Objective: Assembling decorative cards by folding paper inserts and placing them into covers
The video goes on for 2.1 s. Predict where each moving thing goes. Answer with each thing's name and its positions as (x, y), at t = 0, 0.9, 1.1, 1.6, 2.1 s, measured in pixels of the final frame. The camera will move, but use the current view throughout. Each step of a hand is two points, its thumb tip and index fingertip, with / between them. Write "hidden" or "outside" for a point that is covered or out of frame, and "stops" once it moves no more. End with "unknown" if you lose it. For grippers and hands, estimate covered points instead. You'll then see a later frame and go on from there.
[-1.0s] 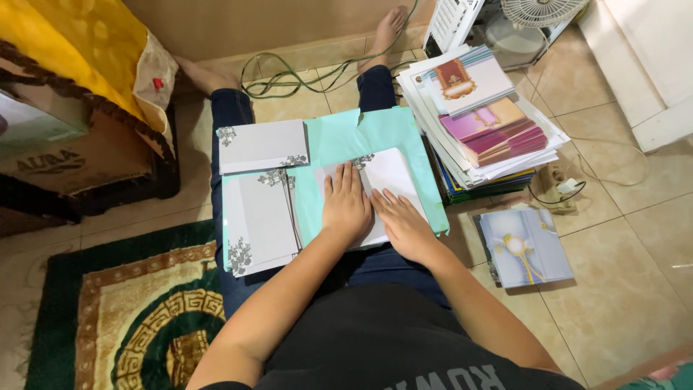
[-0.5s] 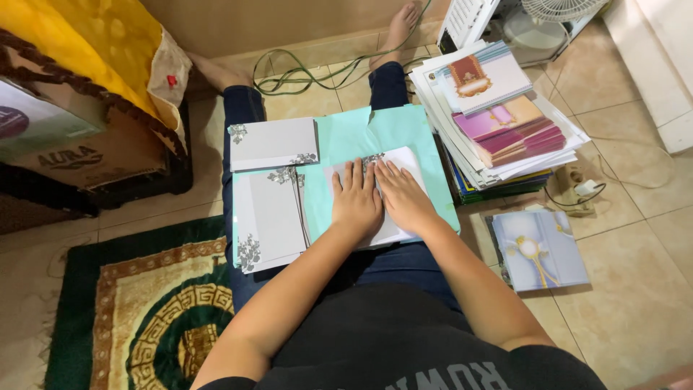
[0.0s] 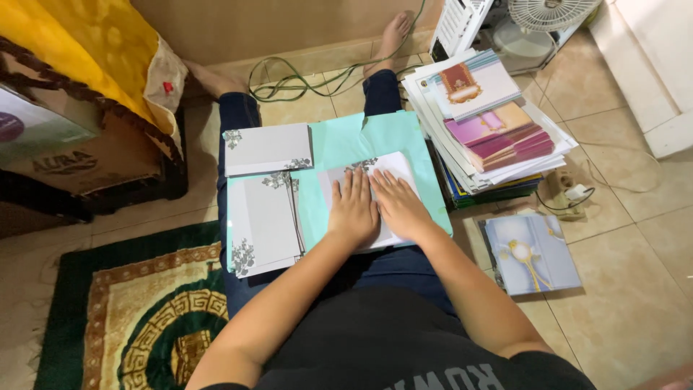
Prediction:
folded grey floral card: (354, 205) (352, 208) (354, 206) (354, 209) (302, 200)
left hand: (375, 203)/(367, 177) (369, 203)/(361, 176) (370, 203)/(361, 177) (383, 243)/(380, 210) (311, 244)/(327, 217)
right hand: (380, 202)/(369, 178) (373, 186)/(361, 164) (377, 197)/(366, 175) (397, 207)/(382, 205) (394, 206)/(384, 206)

